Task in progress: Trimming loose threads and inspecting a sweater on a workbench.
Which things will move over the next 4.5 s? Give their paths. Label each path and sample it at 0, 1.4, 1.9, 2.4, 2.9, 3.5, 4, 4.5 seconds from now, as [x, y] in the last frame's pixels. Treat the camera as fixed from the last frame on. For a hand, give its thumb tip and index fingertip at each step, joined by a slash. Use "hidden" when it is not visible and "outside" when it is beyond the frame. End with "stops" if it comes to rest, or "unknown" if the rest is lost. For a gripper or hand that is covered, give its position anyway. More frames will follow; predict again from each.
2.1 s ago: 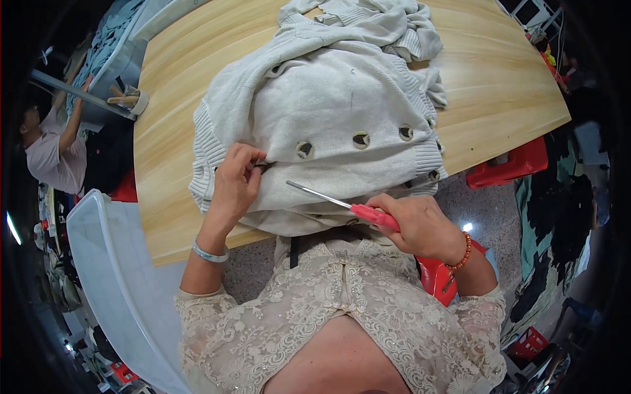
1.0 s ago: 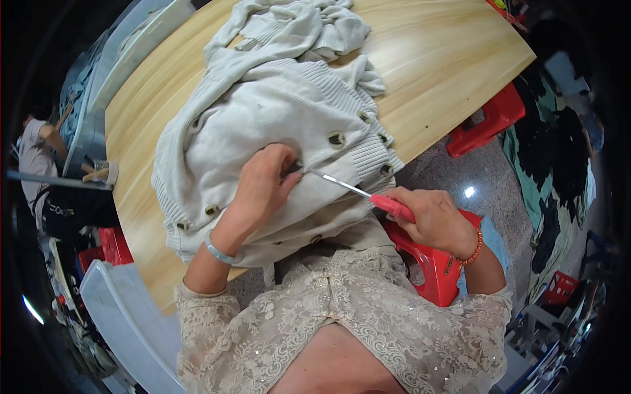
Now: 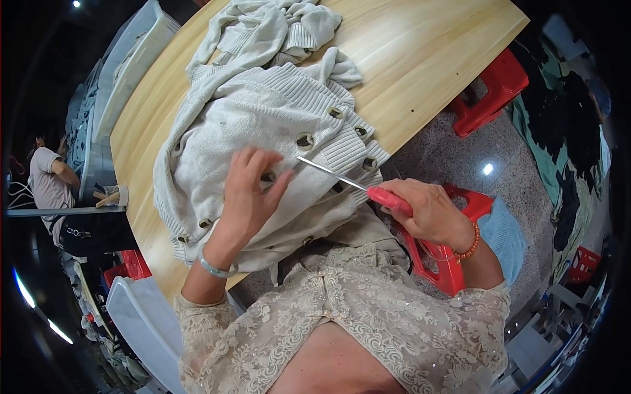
red-handled thread trimming tool: [378, 195] [421, 122] [275, 24] [337, 0] [406, 6] outside outside [237, 42]
light grey buttoned cardigan: [276, 34] [276, 34] [262, 15] [284, 10] [349, 1] [360, 33] [355, 29] [260, 38]
light grey buttoned cardigan: [246, 138] [242, 135] [260, 144] stops
left hand: [284, 174]/[277, 159] [348, 134]/[349, 117] [253, 106]/[241, 90] [246, 106]/[235, 91] [231, 99]/[228, 91] [228, 101]/[225, 93] [232, 99]/[228, 92] [181, 109]/[180, 97]
right hand: [391, 209]/[383, 190] [420, 137]/[428, 131] [285, 56]/[295, 31] [339, 19]/[352, 5] [412, 23]/[421, 22] [404, 16]/[411, 25] [395, 3]/[401, 4] [264, 65]/[260, 53]

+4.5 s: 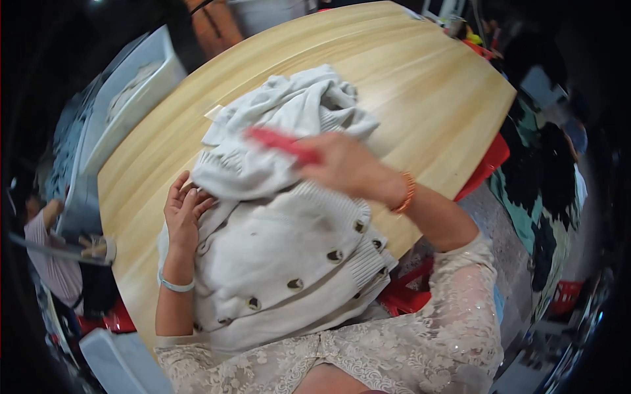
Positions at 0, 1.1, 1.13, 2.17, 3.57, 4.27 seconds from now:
red-handled thread trimming tool: [271, 139] [349, 129] [349, 127] [360, 31] [424, 230] [421, 242]
light grey buttoned cardigan: [281, 123] [311, 144] [314, 142] [198, 108] [256, 223] [247, 226]
left hand: [194, 189]/[191, 172] [245, 150]/[244, 150] [247, 149]/[247, 148] unknown
right hand: [299, 174]/[292, 156] [363, 167]/[371, 164] [361, 163]/[370, 159] [347, 30]/[362, 26] [437, 243]/[438, 228] [430, 259]/[431, 245]

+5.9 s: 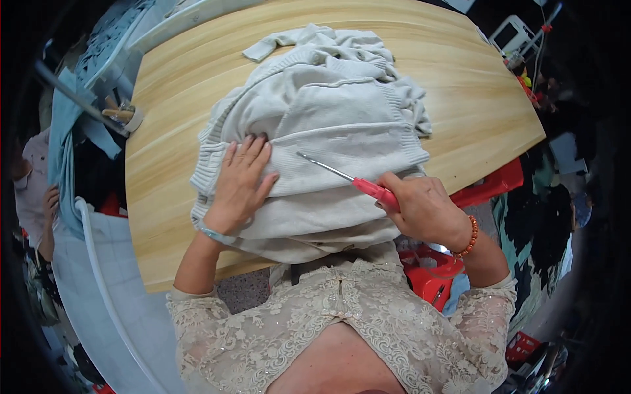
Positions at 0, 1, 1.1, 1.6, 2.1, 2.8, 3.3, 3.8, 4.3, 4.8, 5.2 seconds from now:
red-handled thread trimming tool: [365, 186] [414, 125] [412, 121] [420, 107] [415, 99] [399, 50] [455, 142] [396, 203] [324, 204] [378, 212] [392, 211]
light grey buttoned cardigan: [320, 133] [336, 111] [332, 111] [309, 125] [307, 126] [333, 93] [328, 122] [317, 127] [313, 123] [322, 119] [335, 119]
left hand: [273, 175]/[268, 145] [284, 84]/[291, 71] [300, 72]/[314, 57] [228, 45]/[233, 49] [243, 74]/[235, 70] [243, 123]/[258, 102] [225, 189]/[232, 178] [231, 188]/[228, 168] [230, 193]/[223, 181] [278, 179]/[272, 164] [314, 182]/[314, 161]
right hand: [382, 204]/[380, 188] [411, 142]/[426, 146] [414, 136]/[426, 139] [423, 120]/[428, 124] [416, 114]/[422, 117] [413, 77]/[415, 66] [452, 166]/[468, 151] [408, 213]/[409, 195] [344, 219]/[340, 200] [388, 230]/[387, 212] [401, 227]/[399, 210]

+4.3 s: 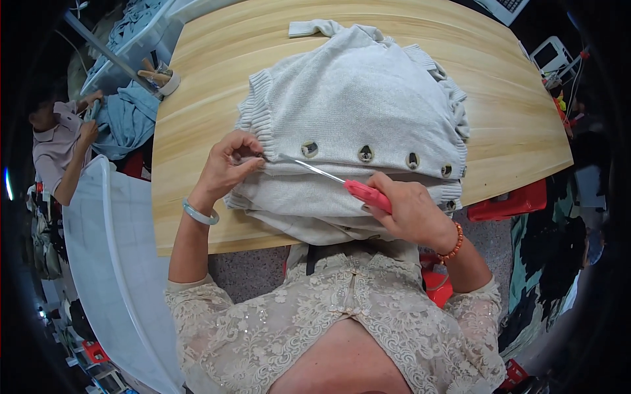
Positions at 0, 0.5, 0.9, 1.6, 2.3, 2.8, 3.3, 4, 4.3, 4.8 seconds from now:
red-handled thread trimming tool: [357, 189] [408, 206] [422, 207] [452, 220] [456, 237] [470, 238] [470, 236] [476, 240] [473, 246] [474, 233]
light grey buttoned cardigan: [355, 108] [361, 106] [369, 106] [376, 111] [379, 102] [382, 102] [371, 97] [376, 106] stops
left hand: [263, 165]/[258, 152] [314, 158]/[310, 143] [350, 166]/[353, 144] [393, 166]/[400, 148] [420, 173]/[428, 162] [449, 180]/[461, 164] [443, 173]/[453, 165] [423, 190]/[440, 167] [420, 190]/[438, 165] [483, 362]/[530, 331]
right hand: [374, 207]/[374, 188] [415, 225]/[417, 208] [428, 225]/[429, 208] [455, 237]/[459, 223] [458, 253]/[462, 242] [467, 252]/[474, 241] [465, 252]/[470, 243] [468, 250]/[476, 240] [466, 255]/[473, 248] [469, 244]/[474, 241]

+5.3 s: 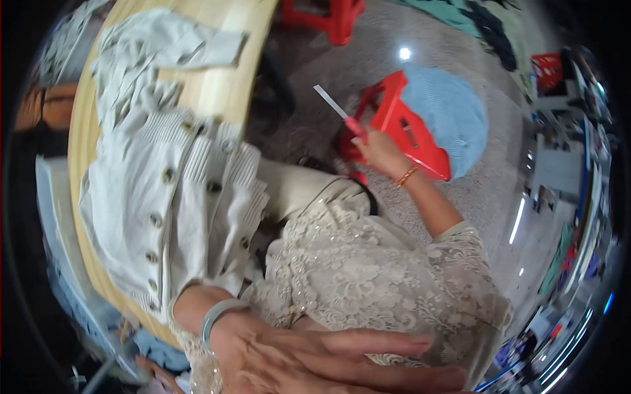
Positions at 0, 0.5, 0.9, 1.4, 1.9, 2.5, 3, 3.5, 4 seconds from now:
red-handled thread trimming tool: [352, 124] [327, 148] [305, 146] hidden hidden hidden hidden hidden hidden
light grey buttoned cardigan: [138, 192] [138, 192] [138, 192] [138, 192] [138, 192] [138, 192] [138, 192] [142, 213] [121, 213]
left hand: outside [290, 369]/[368, 309] [236, 308]/[317, 221] [134, 203]/[132, 159] [212, 177]/[226, 154] [221, 176]/[224, 151] [175, 273]/[153, 264] [153, 305]/[139, 294] [101, 307]/[89, 301]
right hand: [356, 140]/[365, 135] [333, 157]/[335, 149] [306, 153]/[312, 143] [246, 117]/[245, 112] [232, 116]/[229, 110] [268, 117]/[261, 110] [293, 109]/[295, 113] [195, 151]/[170, 154] [72, 109]/[53, 122]

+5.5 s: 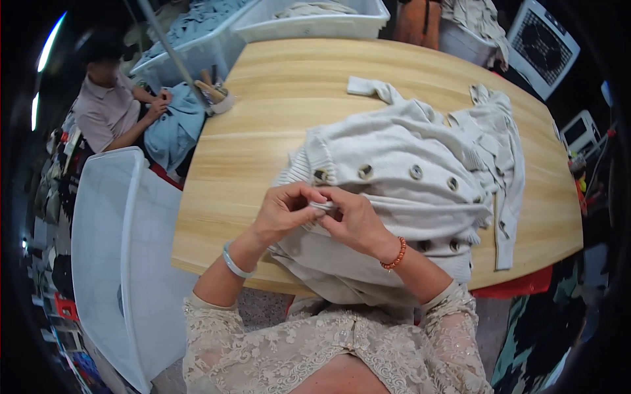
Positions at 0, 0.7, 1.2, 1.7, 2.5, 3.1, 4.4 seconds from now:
left hand: [317, 209]/[319, 198] [318, 184]/[321, 168] [328, 194]/[326, 193] [328, 218]/[335, 203] [361, 192]/[370, 177] [379, 196]/[375, 190] [363, 203]/[366, 197]
right hand: [322, 216]/[322, 194] [320, 223]/[323, 211] [326, 221]/[328, 202] [343, 218]/[340, 192] [374, 222]/[368, 210] [381, 213]/[378, 202] [386, 218]/[385, 213]

